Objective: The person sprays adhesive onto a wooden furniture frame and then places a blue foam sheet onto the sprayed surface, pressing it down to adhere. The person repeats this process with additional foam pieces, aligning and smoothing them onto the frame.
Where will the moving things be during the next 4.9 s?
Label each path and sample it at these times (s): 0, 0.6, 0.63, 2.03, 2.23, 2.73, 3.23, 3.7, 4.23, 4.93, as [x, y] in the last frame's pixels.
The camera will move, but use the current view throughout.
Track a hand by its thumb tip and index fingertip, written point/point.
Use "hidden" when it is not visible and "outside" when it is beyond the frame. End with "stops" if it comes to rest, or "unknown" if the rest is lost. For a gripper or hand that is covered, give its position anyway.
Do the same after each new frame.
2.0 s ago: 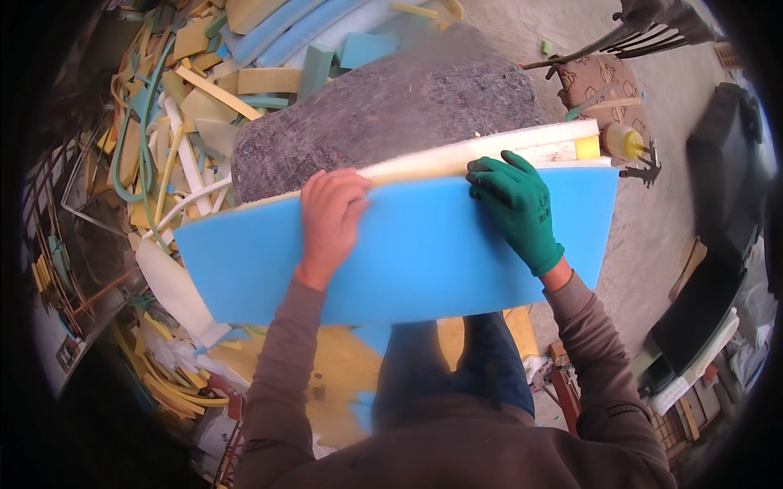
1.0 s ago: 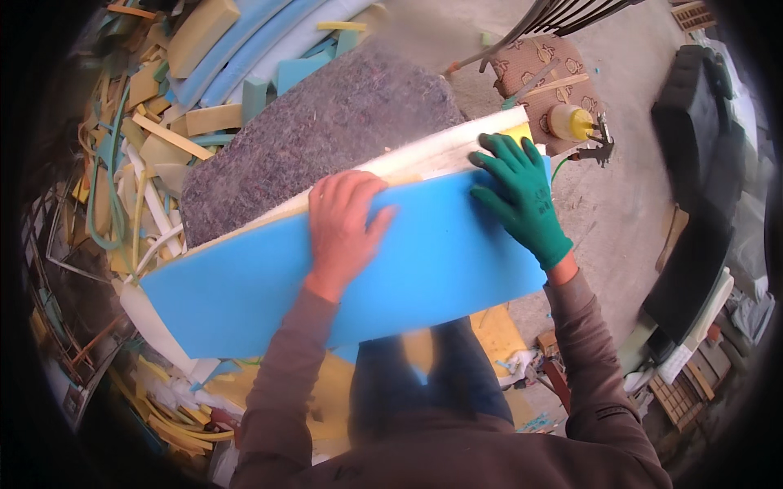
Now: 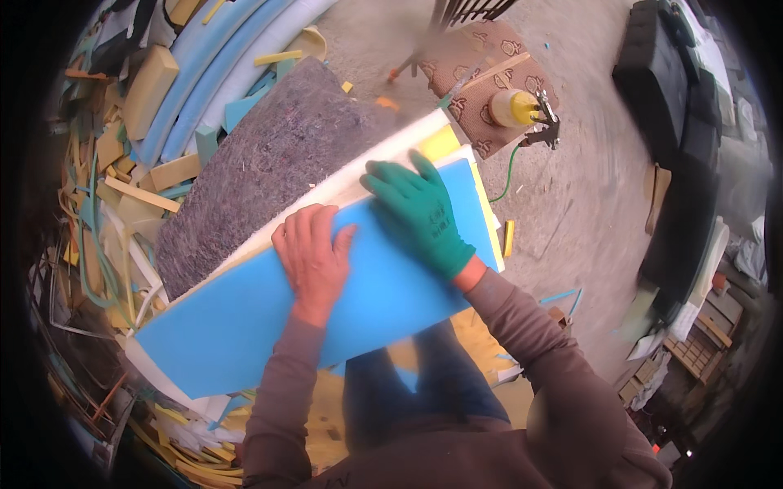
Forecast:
blue foam sheet: [343, 287] [364, 270] [363, 272] [302, 290] [305, 293] [324, 300] [298, 293] [287, 287] [271, 309] [266, 314]
left hand: [349, 224]/[333, 209] [339, 215]/[323, 185] [340, 214]/[323, 184] [322, 343]/[317, 320] [373, 324]/[375, 315] [364, 324]/[367, 323] [362, 324]/[378, 304] [285, 357]/[251, 341] [216, 312]/[187, 299] [174, 347]/[168, 345]
right hand: [379, 208]/[370, 180] [387, 352]/[388, 325] [388, 353]/[390, 326] [416, 228]/[444, 201] [413, 230]/[441, 203] [400, 318]/[392, 305] [397, 316]/[389, 309] [390, 257]/[403, 224] [323, 251]/[326, 207] [389, 221]/[416, 185]

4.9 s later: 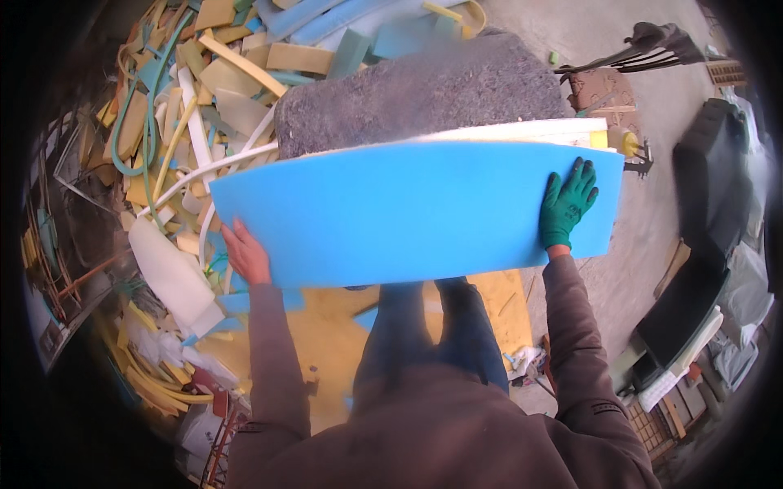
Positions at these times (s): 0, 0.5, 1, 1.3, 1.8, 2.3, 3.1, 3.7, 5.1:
blue foam sheet: [416, 210] [443, 205] [442, 192] [449, 223] [487, 281] hidden hidden hidden hidden
foam-edged wooden furniture panel: hidden hidden hidden [449, 163] [461, 238] [432, 193] [443, 186] [428, 177] [428, 177]
adhesive spray gun with yellow canister: [634, 149] [634, 149] [634, 149] [634, 149] [634, 149] [634, 149] [634, 149] [634, 149] [598, 333]
left hand: [237, 224]/[223, 221] [387, 165]/[377, 136] [413, 174]/[388, 141] [411, 240]/[400, 178] [412, 345]/[417, 326] [401, 304]/[403, 264] [444, 251]/[446, 202] [461, 257]/[457, 198] [468, 275]/[461, 245]
right hand: [550, 174]/[580, 158] [535, 253]/[550, 240] [458, 240]/[447, 238] [451, 249]/[446, 247] [444, 260]/[443, 255] [479, 313]/[474, 308] [575, 260]/[566, 252] [604, 168]/[619, 163] [598, 324]/[606, 312]

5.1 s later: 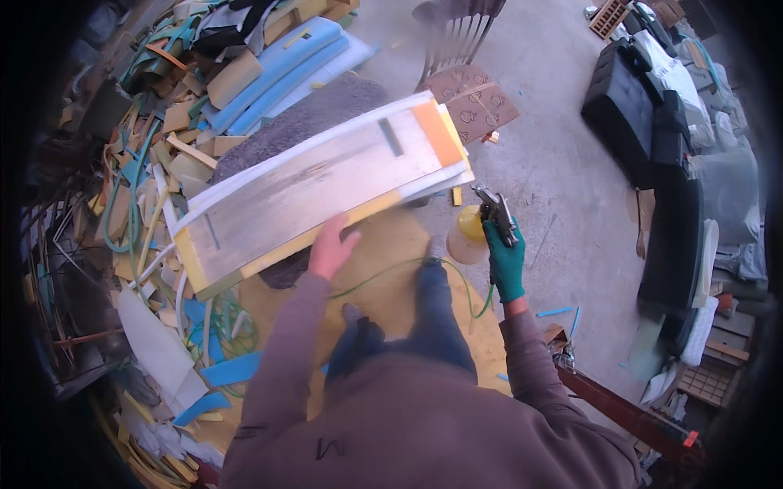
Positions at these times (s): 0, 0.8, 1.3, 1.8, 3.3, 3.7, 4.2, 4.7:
adhesive spray gun with yellow canister: [480, 224] [434, 240] [476, 214] [492, 216] [257, 298] [231, 310] [243, 329] [303, 314]
left hand: [354, 240]/[341, 218] [308, 425]/[306, 414] [311, 404]/[315, 405] [321, 407]/[322, 405] [290, 419]/[294, 416] [288, 419]/[292, 417] [284, 418]/[288, 415] [275, 405]/[278, 402]
right hand: [485, 224]/[489, 211] [429, 222]/[436, 222] [472, 202]/[477, 207] [490, 198]/[492, 202] [261, 282]/[275, 280] [234, 295]/[247, 291] [247, 318]/[256, 313] [306, 301]/[319, 299]

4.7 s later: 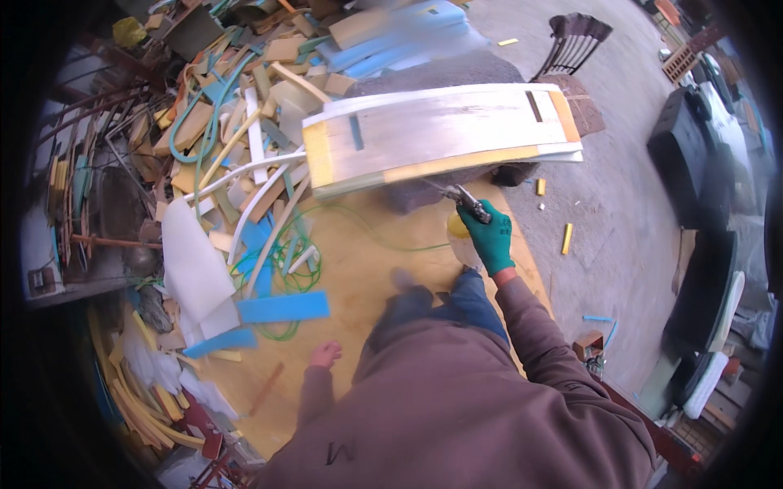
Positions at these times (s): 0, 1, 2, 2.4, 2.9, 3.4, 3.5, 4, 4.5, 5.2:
adhesive spray gun with yellow canister: [464, 215] [600, 197] [566, 184] [469, 193] [548, 169] [608, 127] [597, 112] [580, 99] stops
left hand: [336, 343]/[337, 342] [373, 324]/[371, 324] [387, 325]/[383, 325] [372, 342]/[372, 341] [378, 328]/[377, 326] [432, 345]/[428, 347] [444, 359]/[438, 363] [493, 380]/[487, 388] [511, 362]/[504, 370] [501, 366]/[499, 364]
right hand: [460, 209]/[468, 211] [594, 190]/[594, 195] [556, 181]/[560, 185] [461, 192]/[468, 190] [551, 169]/[549, 161] [605, 122]/[607, 124] [596, 110]/[597, 111] [584, 109]/[584, 110] [584, 118]/[588, 119] [563, 222]/[560, 221]

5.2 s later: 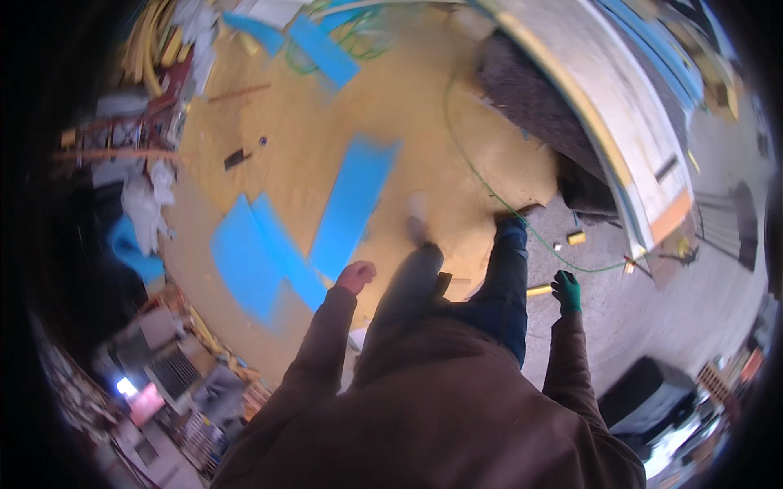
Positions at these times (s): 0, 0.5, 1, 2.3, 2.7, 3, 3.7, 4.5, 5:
blue foam sheet: [247, 263] [247, 263] [247, 263] [186, 292] [149, 303] [139, 317] [318, 273] [412, 277] [565, 231]
left hand: [372, 271]/[374, 269] [375, 333]/[376, 333] [318, 311]/[324, 318] [174, 307]/[171, 303] [133, 327]/[124, 323] [122, 380]/[115, 379] [195, 258]/[194, 245] [296, 197]/[315, 183] [534, 179]/[536, 158]
right hand: [557, 273]/[556, 270] [509, 210]/[508, 208] [512, 216]/[514, 223] [360, 253]/[365, 247] [200, 256]/[181, 234] [146, 341]/[99, 358] [304, 378]/[298, 358] [469, 379]/[483, 351] [606, 340]/[601, 315]

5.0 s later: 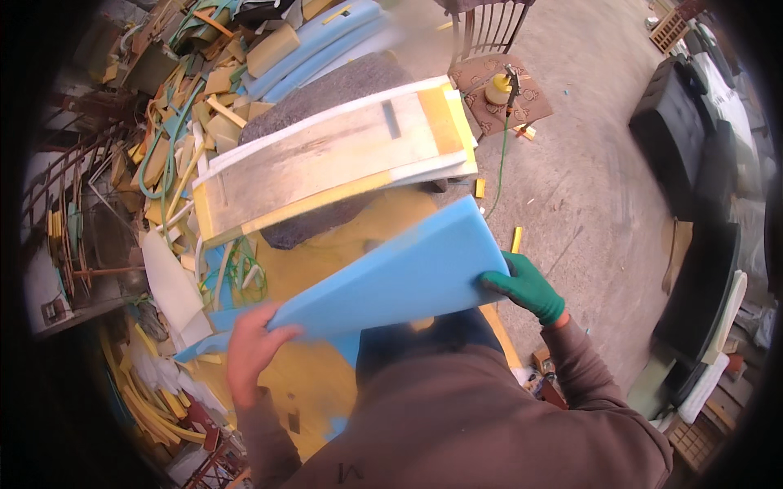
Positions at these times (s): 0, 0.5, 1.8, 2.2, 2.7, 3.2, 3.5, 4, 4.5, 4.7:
blue foam sheet: [379, 281] [377, 212] [396, 190] [399, 173] [395, 179] [393, 179] [395, 178] [396, 174] [390, 169] [386, 159]
left hand: [297, 330]/[294, 316] [327, 213]/[322, 201] [341, 191]/[335, 186] [348, 172]/[343, 163] [337, 174]/[334, 167] [335, 172]/[330, 167] [337, 171]/[333, 166] [347, 174]/[340, 168] [360, 171]/[353, 163] [360, 168]/[353, 161]
right hand: [480, 279]/[471, 263] [471, 209]/[470, 208] [458, 199]/[458, 207] [460, 184]/[461, 193] [449, 201]/[445, 182] [445, 195]/[444, 183] [443, 188]/[445, 187] [456, 186]/[460, 194] [469, 157]/[489, 138] [446, 136]/[458, 110]

